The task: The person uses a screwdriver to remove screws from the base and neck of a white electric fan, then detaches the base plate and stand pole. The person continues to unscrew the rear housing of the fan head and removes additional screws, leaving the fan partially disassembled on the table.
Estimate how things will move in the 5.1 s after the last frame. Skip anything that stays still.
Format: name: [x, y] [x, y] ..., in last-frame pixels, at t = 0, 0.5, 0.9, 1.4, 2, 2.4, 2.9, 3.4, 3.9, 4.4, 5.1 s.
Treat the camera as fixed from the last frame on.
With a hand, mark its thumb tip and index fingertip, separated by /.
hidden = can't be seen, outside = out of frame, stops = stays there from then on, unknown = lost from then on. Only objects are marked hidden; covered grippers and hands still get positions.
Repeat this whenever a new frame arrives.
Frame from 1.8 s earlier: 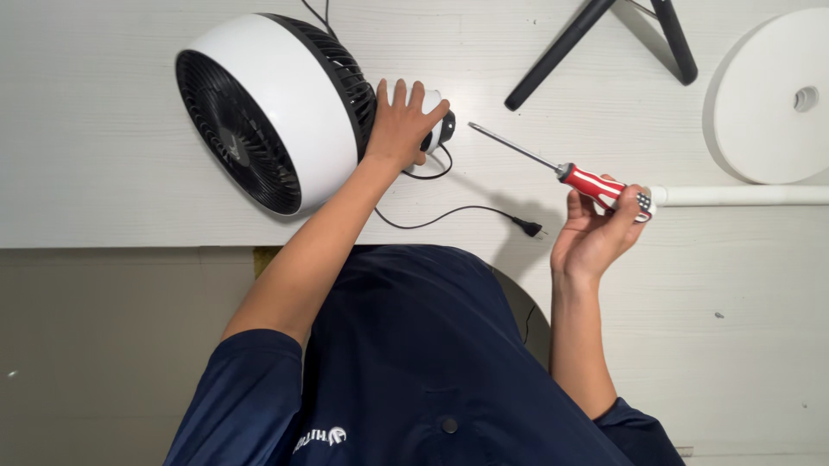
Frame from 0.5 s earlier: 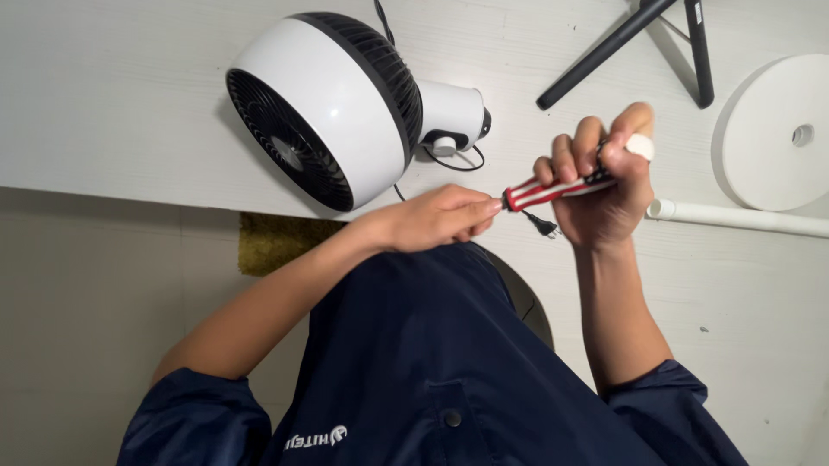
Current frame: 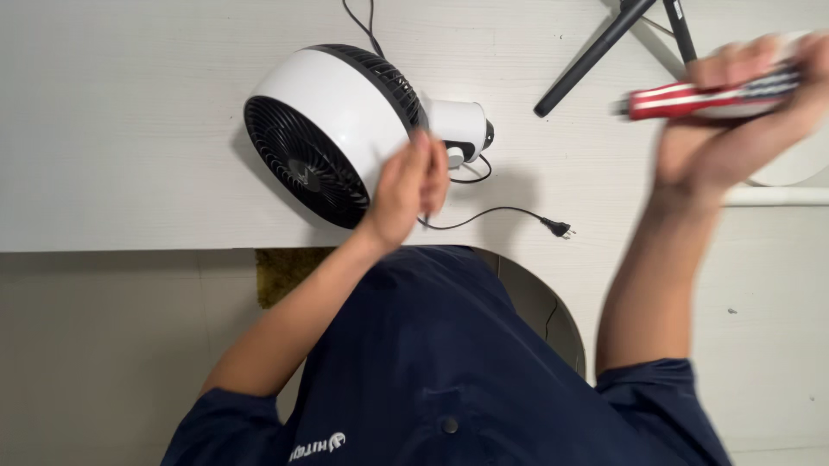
white and black fan head: [345, 135] [345, 135] [345, 135] [345, 135] [345, 135] [342, 132] [364, 148] [362, 147] [365, 150] [359, 151] [354, 151]
screwdriver with stars-and-stripes handle: [706, 97] [543, 216] [534, 207] [488, 233] [571, 227] [555, 230] [578, 248] [555, 246] [552, 241] [562, 223] [553, 223]
metal screwdriver shaft: [425, 175] [470, 150] [453, 118] [488, 100] [545, 154] [525, 170] [513, 201] [481, 204] [480, 203] [493, 192] [497, 191]
left hand: [422, 144]/[439, 178] [424, 87]/[431, 106] [430, 93]/[450, 114] [492, 108]/[502, 146] [473, 190]/[495, 120] [430, 156]/[471, 126] [427, 199]/[459, 144] [410, 212]/[436, 151] [410, 217]/[436, 156] [408, 215]/[433, 153] [407, 209]/[428, 152]
right hand: [824, 78]/[782, 105] [611, 252]/[603, 245] [577, 239]/[568, 212] [503, 234]/[475, 205] [570, 232]/[568, 206] [556, 236]/[552, 218] [576, 258]/[570, 233] [554, 258]/[546, 231] [553, 252]/[541, 229] [563, 231]/[555, 215] [555, 241]/[545, 207]

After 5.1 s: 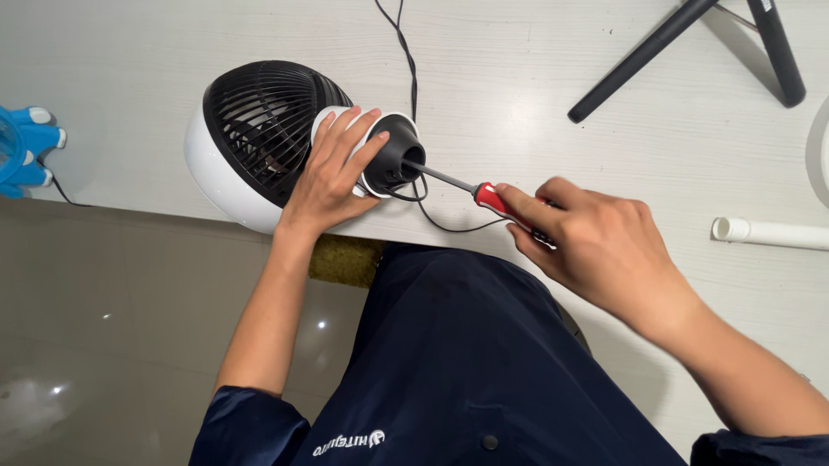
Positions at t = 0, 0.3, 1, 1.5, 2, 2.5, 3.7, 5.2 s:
white and black fan head: [284, 145] [287, 151] [284, 147] [277, 149] [273, 149] [276, 150] [272, 150] [238, 152]
screwdriver with stars-and-stripes handle: [512, 211] [523, 204] [525, 190] [503, 188] [511, 181] [507, 181] [491, 177] [442, 167]
metal screwdriver shaft: [439, 176] [435, 172] [435, 167] [431, 166] [426, 165] [424, 164] [413, 158] [342, 161]
left hand: [385, 195]/[386, 134] [383, 193]/[378, 129] [383, 189]/[382, 128] [387, 186]/[383, 125] [388, 186]/[383, 126] [382, 179]/[375, 121] [380, 171]/[370, 110] [378, 156]/[352, 95]
right hand: [514, 232]/[502, 191] [521, 195]/[511, 176] [508, 213]/[504, 165] [508, 213]/[506, 172] [509, 179]/[497, 154] [509, 213]/[482, 172] [482, 201]/[470, 155] [436, 186]/[474, 120]

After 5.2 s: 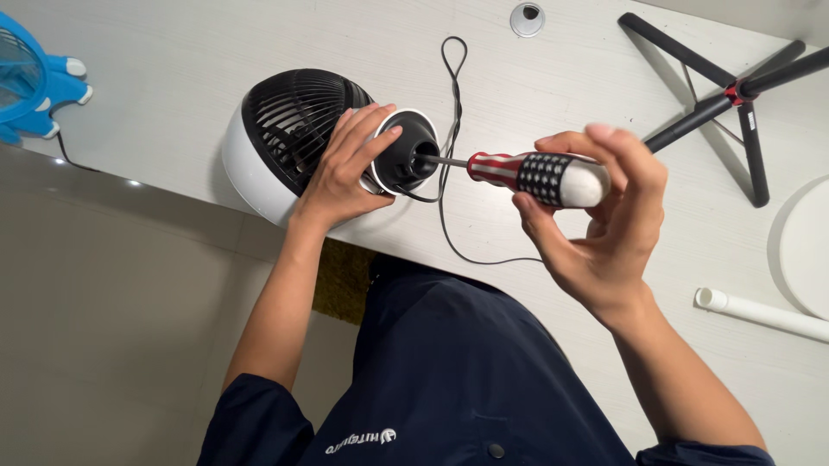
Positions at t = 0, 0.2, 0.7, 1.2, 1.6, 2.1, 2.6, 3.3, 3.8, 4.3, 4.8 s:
white and black fan head: [315, 146] [317, 147] [313, 157] [316, 162] [308, 162] [318, 159] [315, 157] [311, 159] stops
screwdriver with stars-and-stripes handle: [534, 175] [528, 173] [522, 133] [534, 138] [538, 127] [557, 136] [558, 116] [543, 131] [547, 121] [531, 142] [522, 148]
metal screwdriver shaft: [443, 160] [434, 158] [410, 143] [409, 142] [414, 137] [422, 137] [417, 126] [405, 132] stops
left hand: [396, 191]/[401, 131] [395, 187]/[395, 126] [393, 192]/[388, 123] [384, 197]/[384, 120] [377, 211]/[385, 139] [369, 217]/[395, 169] [368, 212]/[391, 159] [368, 212]/[385, 156] [371, 212]/[386, 155] stops
right hand: [516, 194]/[580, 137] [510, 188]/[571, 134] [508, 151]/[575, 103] [516, 149]/[641, 98] [539, 150]/[674, 94] [552, 178]/[652, 121] [547, 169]/[645, 112] [540, 169]/[638, 114] [545, 166]/[640, 116] [543, 177]/[642, 125] [532, 174]/[632, 127]

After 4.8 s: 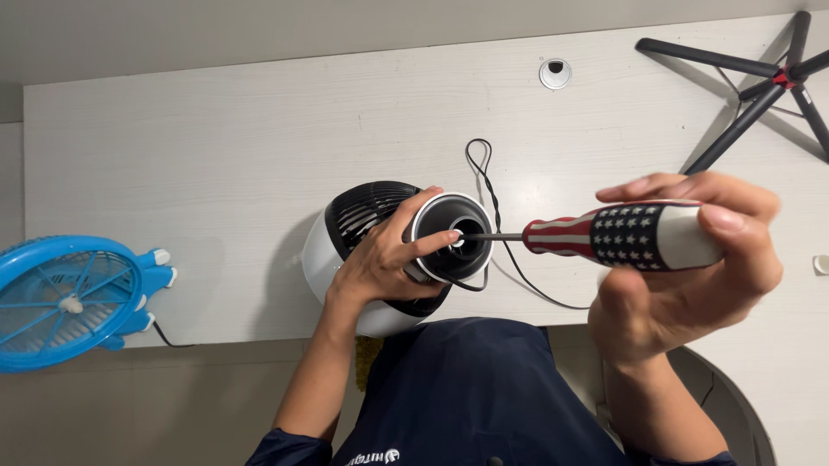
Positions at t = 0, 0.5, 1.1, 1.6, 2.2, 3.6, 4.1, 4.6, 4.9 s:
white and black fan head: [385, 251] [384, 254] [384, 251] [384, 254] [379, 253] [407, 258] [430, 251] [409, 256] [399, 246]
screwdriver with stars-and-stripes handle: [622, 236] [632, 219] [634, 215] [642, 202] [682, 194] [800, 323] [828, 319] [826, 296] [827, 302]
metal screwdriver shaft: [492, 237] [496, 237] [498, 235] [499, 233] [511, 227] [663, 275] [716, 273] [721, 262] [723, 267]
small silver screw: hidden hidden hidden hidden hidden [601, 256] [663, 256] [671, 249] [678, 254]
left hand: [447, 281]/[459, 236] [446, 286]/[458, 238] [447, 286]/[460, 237] [446, 286]/[461, 237] [448, 284]/[458, 236] [476, 264]/[517, 210] [522, 247]/[550, 195] [507, 257]/[533, 213] [498, 259]/[527, 213]
right hand: [642, 262]/[742, 203] [651, 251]/[751, 192] [641, 233]/[782, 188] [633, 221]/[792, 190] [669, 222]/[814, 189] [802, 340]/outside outside outside outside

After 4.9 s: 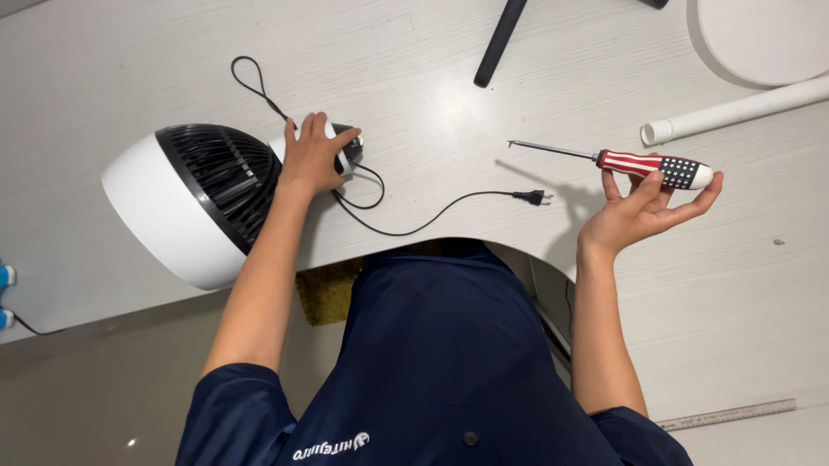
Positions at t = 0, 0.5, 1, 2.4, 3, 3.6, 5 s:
white and black fan head: [211, 198] [192, 189] [268, 120] stops
screwdriver with stars-and-stripes handle: [652, 168] [654, 177] [671, 209] [662, 358] [667, 349] [703, 339] [437, 120]
metal screwdriver shaft: [554, 149] [560, 154] [587, 167] [697, 340] [696, 328] [741, 315] [423, 76]
small silver screw: [510, 144] [515, 148] [529, 153] hidden hidden [779, 250] [779, 250]
left hand: [339, 187]/[358, 130] [349, 171]/[340, 119] [523, 162]/[521, 135] [664, 261]/[671, 262] [689, 271]/[703, 267] [665, 250]/[663, 241] [369, 208]/[372, 203]
right hand: [658, 177]/[721, 182] [663, 184]/[720, 193] [684, 218]/[723, 231] [664, 369]/[659, 369] [671, 358]/[664, 359] [702, 343]/[703, 346] [423, 118]/[434, 119]

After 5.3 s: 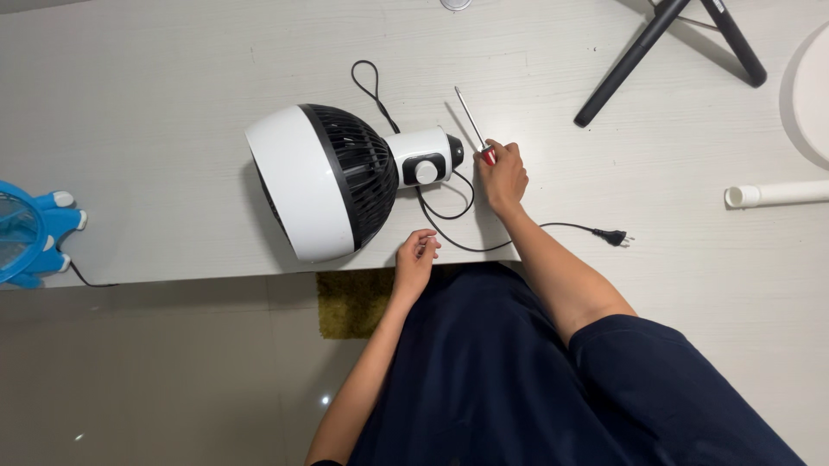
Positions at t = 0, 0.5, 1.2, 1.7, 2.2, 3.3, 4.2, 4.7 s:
screwdriver with stars-and-stripes handle: [490, 157] [512, 158] [573, 317] [701, 375] [747, 367] [750, 355] [748, 355] [752, 360]
metal screwdriver shaft: [469, 116] [514, 109] [620, 262] [777, 369] [810, 389] [797, 379] [796, 379] [808, 383]
small metal washer: [497, 167] [522, 214] [558, 284] [653, 313] [749, 311] [776, 303] [768, 304] [785, 309]
left hand: [434, 239]/[436, 234] [441, 235]/[443, 228] [554, 287]/[553, 288] [666, 316]/[656, 314] [766, 311]/[756, 310] [792, 302]/[774, 302] [784, 302]/[769, 301] [801, 304]/[781, 301]
right hand: [478, 156]/[488, 145] [495, 157]/[499, 164] [572, 293]/[566, 288] [708, 366]/[714, 358] [759, 367]/[778, 371] [753, 352]/[772, 358] [751, 353]/[770, 359] [759, 358]/[779, 363]

